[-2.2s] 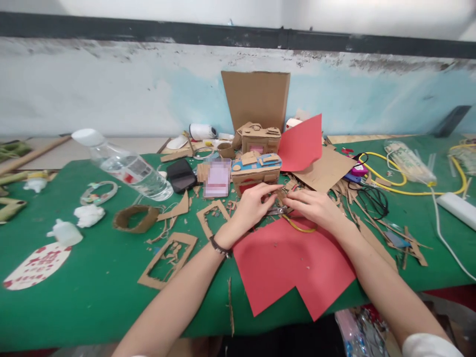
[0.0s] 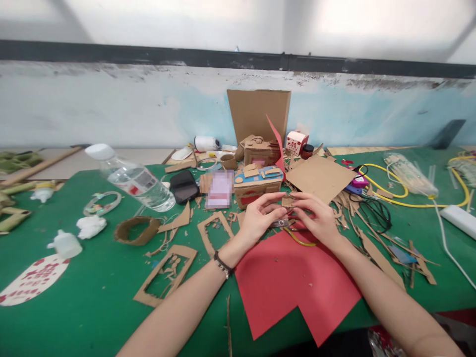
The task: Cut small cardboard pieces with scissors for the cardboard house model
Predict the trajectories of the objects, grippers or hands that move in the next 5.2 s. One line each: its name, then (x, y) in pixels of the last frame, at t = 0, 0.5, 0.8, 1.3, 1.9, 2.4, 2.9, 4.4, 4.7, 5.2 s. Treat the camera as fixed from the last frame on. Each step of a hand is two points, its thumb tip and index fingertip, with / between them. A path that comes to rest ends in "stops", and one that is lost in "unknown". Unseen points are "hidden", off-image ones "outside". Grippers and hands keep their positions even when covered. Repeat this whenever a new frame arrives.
left hand: (288, 210)/(284, 196) (287, 211)/(284, 198) (287, 211)/(281, 200) (286, 207)/(279, 201) (287, 210)/(285, 207) (288, 207)/(286, 206) (289, 210)/(287, 202) (286, 208)/(285, 205) (288, 208)/(283, 205) (287, 206)/(278, 200)
right hand: (296, 210)/(291, 208) (293, 212)/(291, 206) (292, 214)/(287, 211) (292, 214)/(286, 210) (293, 211)/(287, 203) (293, 210)/(289, 209) (292, 211)/(286, 208) (290, 209)/(291, 204) (289, 207)/(291, 205) (285, 213)/(287, 212)

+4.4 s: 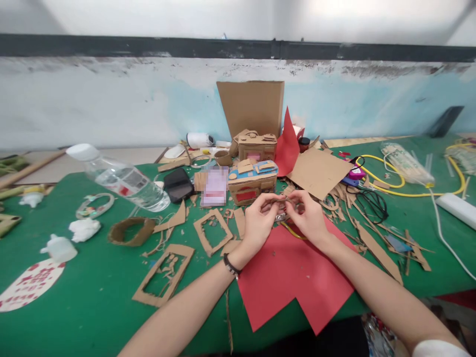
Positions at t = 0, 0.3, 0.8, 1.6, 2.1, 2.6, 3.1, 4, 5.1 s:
left hand: (281, 203)/(280, 200) (284, 202)/(278, 200) (282, 200)/(274, 195) (284, 201)/(277, 195) (282, 201)/(277, 197) (287, 205)/(282, 201) (284, 203)/(283, 208) (288, 206)/(282, 212) (287, 206)/(283, 199)
right hand: (286, 204)/(287, 199) (285, 202)/(287, 200) (281, 207)/(283, 206) (281, 207)/(285, 207) (284, 212)/(284, 213) (292, 195)/(291, 193) (286, 208)/(282, 208) (284, 214)/(289, 223) (287, 204)/(287, 203)

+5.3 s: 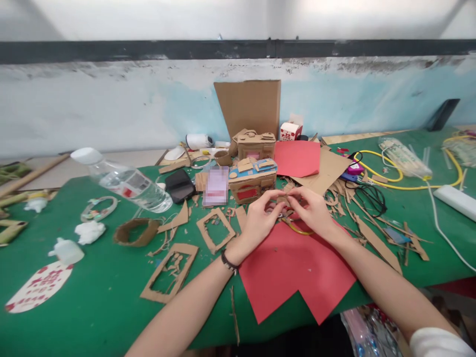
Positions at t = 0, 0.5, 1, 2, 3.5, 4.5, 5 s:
left hand: (287, 204)/(285, 195) (287, 202)/(279, 200) (284, 200)/(276, 199) (280, 206)/(286, 203) (283, 199)/(279, 199) (285, 201)/(280, 198) (282, 197)/(283, 191)
right hand: (289, 199)/(286, 197) (288, 199)/(284, 198) (287, 202)/(279, 199) (285, 203)/(288, 200) (285, 205)/(281, 203) (285, 212)/(280, 210) (291, 200)/(289, 199)

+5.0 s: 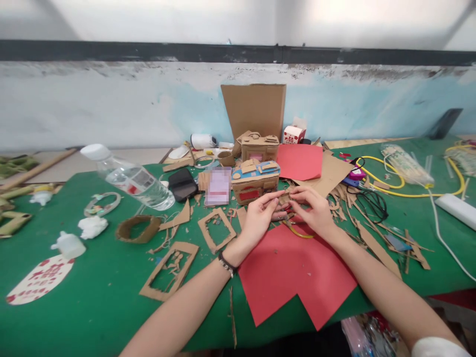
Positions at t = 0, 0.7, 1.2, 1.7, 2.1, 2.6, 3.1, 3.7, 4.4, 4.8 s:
left hand: (283, 199)/(285, 193) (285, 201)/(284, 193) (285, 201)/(285, 195) (285, 201)/(284, 197) (288, 206)/(285, 196) (285, 203)/(282, 193) (288, 206)/(287, 196) (286, 205)/(281, 192) (285, 205)/(284, 197) (263, 191)/(258, 177)

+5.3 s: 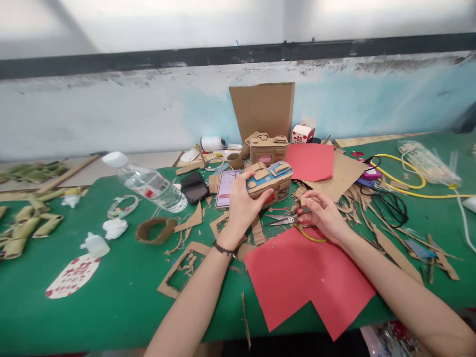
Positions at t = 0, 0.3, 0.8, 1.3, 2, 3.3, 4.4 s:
small folded cardboard piece: (304, 201) (309, 195) (296, 286) (297, 278) (285, 199) (294, 199) (292, 199)
left hand: (272, 190)/(256, 174) (275, 194)/(261, 174) (277, 194)/(263, 174) (277, 194)/(263, 174) (284, 203)/(285, 193) (288, 205)/(289, 196) (292, 206)/(289, 191)
right hand: (307, 201)/(304, 199) (310, 197)/(310, 196) (302, 224)/(298, 223) (297, 276)/(296, 281) (290, 200)/(286, 197) (296, 199)/(295, 193) (295, 203)/(297, 194)

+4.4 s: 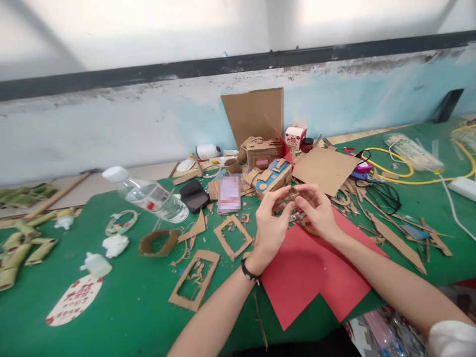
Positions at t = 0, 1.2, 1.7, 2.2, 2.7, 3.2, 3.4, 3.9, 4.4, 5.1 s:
small folded cardboard piece: (293, 195) (268, 171) (261, 178) (262, 179) (262, 177) (262, 175) (262, 177) (265, 175) stops
cardboard house model with blue top: (271, 178) (268, 188) (267, 191) (268, 192) (272, 193) stops
left hand: (294, 202)/(290, 188) (261, 185)/(252, 173) (274, 193)/(259, 170) (271, 190)/(265, 172) (262, 183)/(266, 172) (261, 181)/(265, 168) (262, 180)/(267, 169) (266, 175)/(267, 168) stops
right hand: (296, 198)/(297, 190) (270, 174)/(274, 171) (265, 173)/(268, 174) (267, 175)/(268, 176) (268, 175)/(269, 175) (268, 174)/(267, 175) (268, 175)/(268, 176) (268, 175)/(268, 174) (267, 173)/(268, 174) (269, 177)/(269, 176)

